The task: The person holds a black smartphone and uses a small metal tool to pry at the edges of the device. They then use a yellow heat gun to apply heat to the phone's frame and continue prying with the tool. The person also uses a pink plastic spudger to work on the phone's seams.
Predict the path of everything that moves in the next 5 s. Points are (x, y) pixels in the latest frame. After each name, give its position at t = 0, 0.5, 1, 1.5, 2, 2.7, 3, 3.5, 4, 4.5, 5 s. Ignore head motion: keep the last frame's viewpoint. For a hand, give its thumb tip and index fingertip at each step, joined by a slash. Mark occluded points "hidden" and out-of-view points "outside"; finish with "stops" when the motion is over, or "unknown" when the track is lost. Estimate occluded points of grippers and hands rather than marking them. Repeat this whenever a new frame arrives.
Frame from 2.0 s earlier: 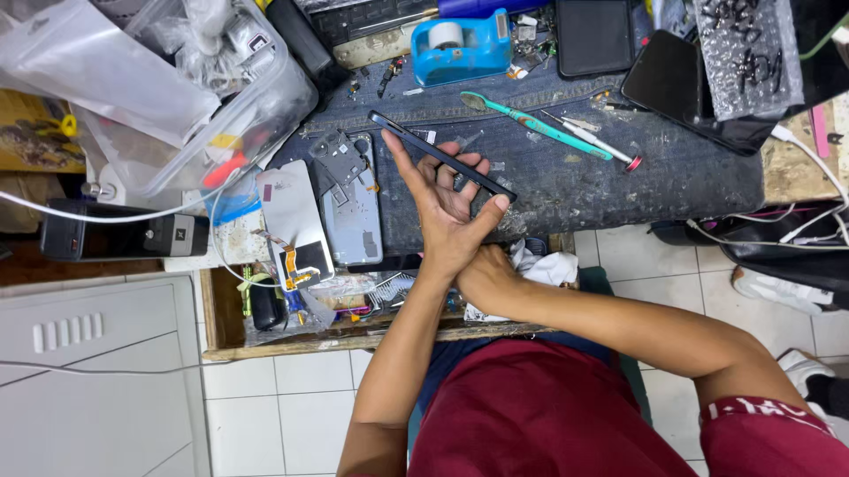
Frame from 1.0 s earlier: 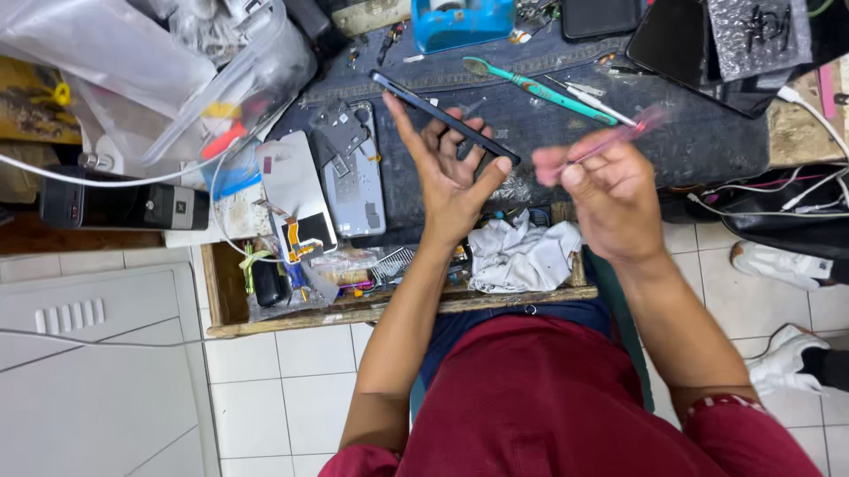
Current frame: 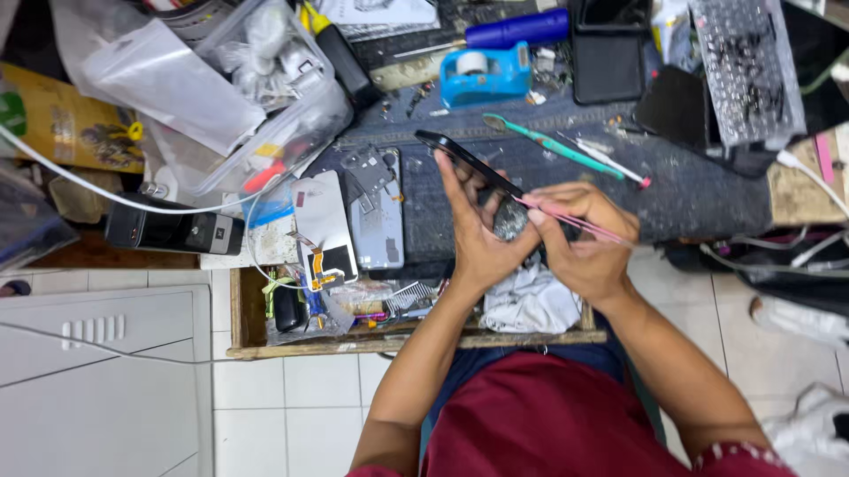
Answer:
black smartphone: (480, 167) (479, 164) (481, 161) (483, 153) (475, 175) (464, 206) (467, 223) (464, 195) stops
pink tweezers (spudger): (574, 221) (571, 211) (563, 217) (555, 185) (556, 192) (543, 217) (545, 226) (573, 238) (541, 218) (546, 196) (542, 193)
left hand: (540, 219)/(436, 155) (531, 214)/(438, 151) (533, 215)/(442, 152) (527, 198)/(439, 137) (531, 221)/(438, 161) (510, 220)/(406, 171) (514, 236)/(410, 182) (495, 222)/(401, 161) (506, 212)/(406, 159) (509, 206)/(418, 148) (507, 203)/(421, 149)
right hand: (531, 204)/(549, 210) (528, 205)/(544, 207) (526, 199)/(543, 207) (518, 177)/(538, 179) (518, 190)/(537, 196) (501, 212)/(519, 218) (504, 226)/(522, 230) (527, 219)/(549, 221) (499, 201)/(518, 209) (499, 198)/(521, 198) (499, 199)/(519, 199)

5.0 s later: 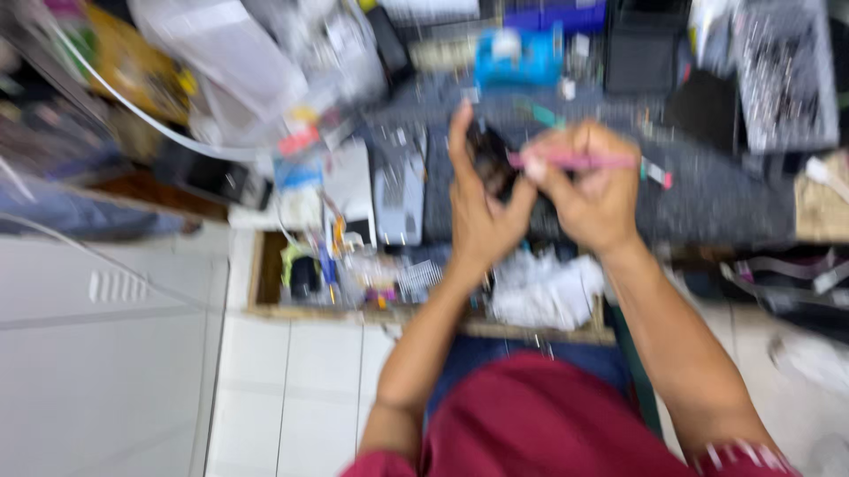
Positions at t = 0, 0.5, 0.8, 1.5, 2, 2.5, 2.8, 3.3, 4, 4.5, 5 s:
black smartphone: (494, 159) (511, 155) (509, 134) (508, 112) (526, 135) (484, 156) (524, 127) (547, 156) (546, 157) (524, 155) (522, 142)
pink tweezers (spudger): (573, 159) (590, 172) (587, 139) (593, 119) (652, 172) (582, 193) (581, 195) stops
left hand: (536, 168)/(461, 104) (548, 167)/(477, 111) (561, 163)/(487, 110) (544, 130)/(470, 71) (547, 155)/(484, 97) (474, 150)/(414, 114) (516, 149)/(439, 115) (541, 201)/(441, 148) (548, 195)/(538, 91) (540, 192)/(524, 87) (538, 191)/(496, 91)
right hand: (529, 161)/(549, 163) (549, 154)/(572, 150) (574, 153)/(585, 142) (562, 124)/(587, 119) (632, 183)/(652, 174) (597, 201)/(596, 181) (555, 178)/(617, 101) (565, 169)/(625, 90) (558, 171)/(538, 54) (538, 218)/(528, 142) (544, 210)/(519, 141)

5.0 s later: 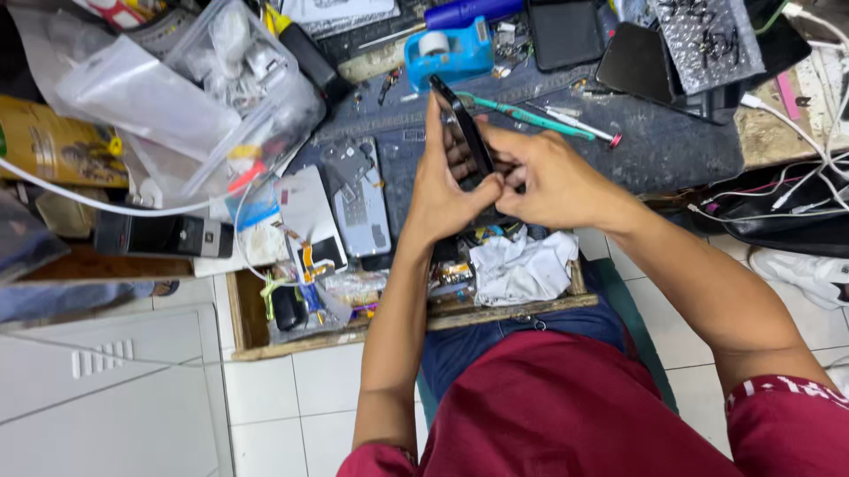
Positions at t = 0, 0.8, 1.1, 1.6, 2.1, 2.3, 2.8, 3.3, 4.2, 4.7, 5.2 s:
black smartphone: (467, 138) (461, 149) (453, 172) (460, 153) (466, 153) (477, 162) (470, 158) (468, 167) (456, 139) (487, 147) (443, 144)
black bottle with yellow nozzle: hidden outside outside (607, 217) (552, 259) (556, 261) (563, 222) (556, 194) (570, 265) (570, 256) outside
left hand: (495, 180)/(431, 96) (486, 175)/(432, 85) (488, 193)/(431, 110) (484, 177)/(434, 98) (500, 190)/(437, 109) (506, 196)/(444, 112) (503, 194)/(452, 121) (501, 197)/(456, 118) (493, 176)/(430, 88) (511, 194)/(460, 98) (481, 157)/(407, 71)
right hand: (505, 197)/(463, 138) (517, 190)/(501, 144) outside (613, 252)/(645, 195) (559, 274)/(565, 215) (562, 281)/(571, 222) (561, 262)/(566, 204) (554, 257)/(559, 199) (543, 261)/(559, 203) (549, 273)/(565, 214) outside

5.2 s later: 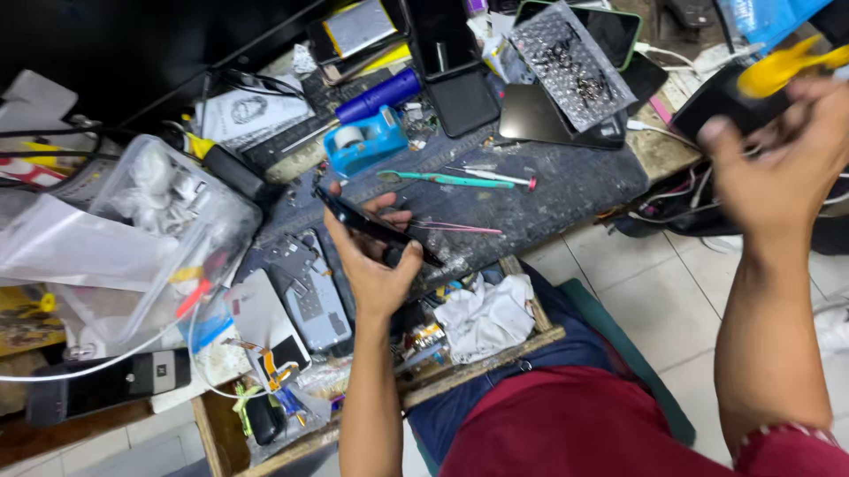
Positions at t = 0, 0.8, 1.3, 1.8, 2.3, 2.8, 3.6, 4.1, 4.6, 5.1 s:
black smartphone: (377, 228) (389, 215) (385, 213) (376, 220) (389, 217) (381, 215) (370, 209) (362, 209) stops
black bottle with yellow nozzle: (734, 106) hidden hidden (674, 117) stops
left hand: (414, 231)/(328, 176) (426, 241)/(362, 166) (417, 238)/(347, 177) (416, 243)/(339, 187) (429, 246)/(352, 184) (426, 250)/(349, 196) (409, 246)/(389, 200) (397, 248)/(393, 199) (393, 255)/(403, 199) (398, 251)/(391, 203)
right hand: (713, 140)/(761, 109) (439, 263)/(418, 230) (442, 257)/(430, 248) (440, 254)/(402, 233) (448, 265)/(418, 237) (441, 261)/(426, 246) (432, 256)/(438, 242) (420, 260)/(424, 244) (423, 253)/(420, 238) (426, 252)/(427, 241)

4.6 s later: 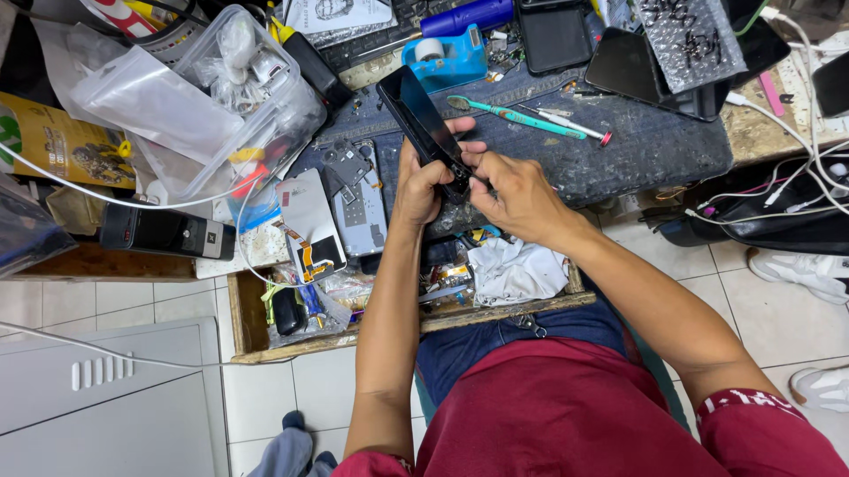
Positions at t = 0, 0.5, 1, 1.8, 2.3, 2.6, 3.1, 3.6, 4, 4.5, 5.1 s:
black smartphone: (423, 126) (421, 125) (428, 124) (427, 123) (425, 123) (425, 123) (431, 123) (431, 126) (436, 151) (441, 143) (445, 155)
left hand: (443, 178)/(466, 123) (448, 176)/(452, 124) (463, 171)/(447, 115) (457, 173)/(449, 119) (453, 177)/(450, 121) (451, 176)/(457, 126) (457, 178)/(453, 126) (455, 178)/(451, 126) (479, 191)/(438, 121) (473, 192)/(437, 114) (488, 185)/(425, 119)
right hand: (474, 183)/(474, 167) (476, 183)/(480, 173) (478, 183)/(474, 167) (481, 179)/(472, 159) (481, 179)/(478, 165) (477, 184)/(479, 172) (477, 170)/(474, 158) (476, 170)/(482, 163) (463, 184)/(468, 125) (451, 152)/(444, 98) (456, 147)/(435, 111)

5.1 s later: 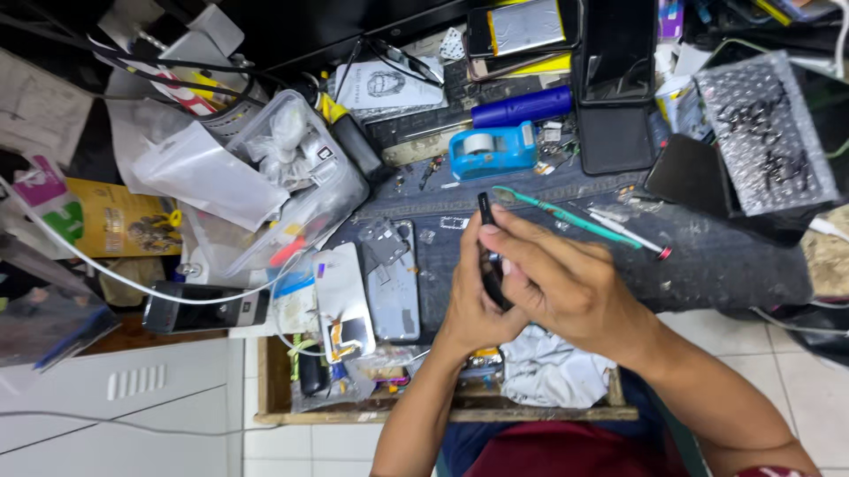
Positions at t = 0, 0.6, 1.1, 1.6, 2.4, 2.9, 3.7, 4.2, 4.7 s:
black smartphone: (492, 252) (553, 241) hidden hidden (472, 207) (494, 169) (499, 176) (508, 163) (502, 210)
black bottle with yellow nozzle: hidden hidden hidden hidden outside outside (659, 265) (646, 253) (640, 289)
left hand: (533, 277)/(475, 200) (587, 256)/(521, 181) unknown
right hand: (507, 255)/(490, 218) (453, 249)/(439, 230) (474, 265)/(467, 248) unknown

